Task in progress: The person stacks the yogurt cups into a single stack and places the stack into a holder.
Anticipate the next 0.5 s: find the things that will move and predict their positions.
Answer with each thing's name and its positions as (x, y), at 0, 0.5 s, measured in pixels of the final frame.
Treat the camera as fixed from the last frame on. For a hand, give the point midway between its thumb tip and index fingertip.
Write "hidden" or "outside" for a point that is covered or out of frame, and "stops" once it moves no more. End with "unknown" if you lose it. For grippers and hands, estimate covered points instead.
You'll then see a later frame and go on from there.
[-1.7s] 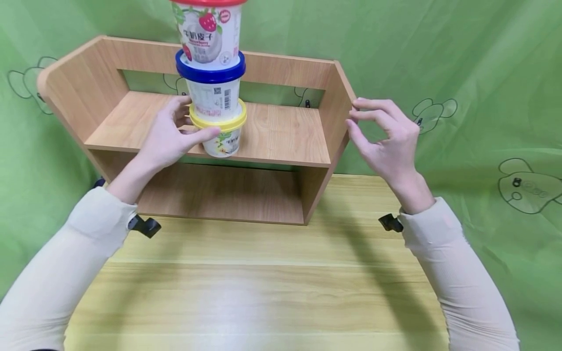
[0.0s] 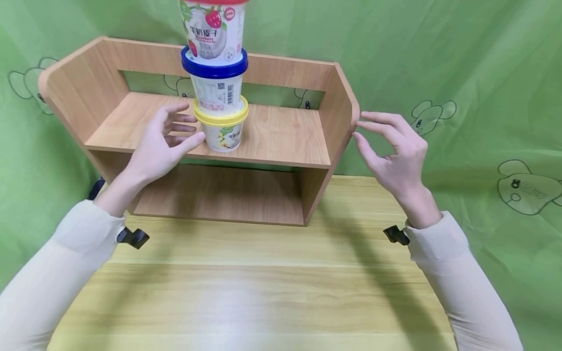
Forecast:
left hand: (212, 120) (204, 148)
right hand: (370, 128) (362, 156)

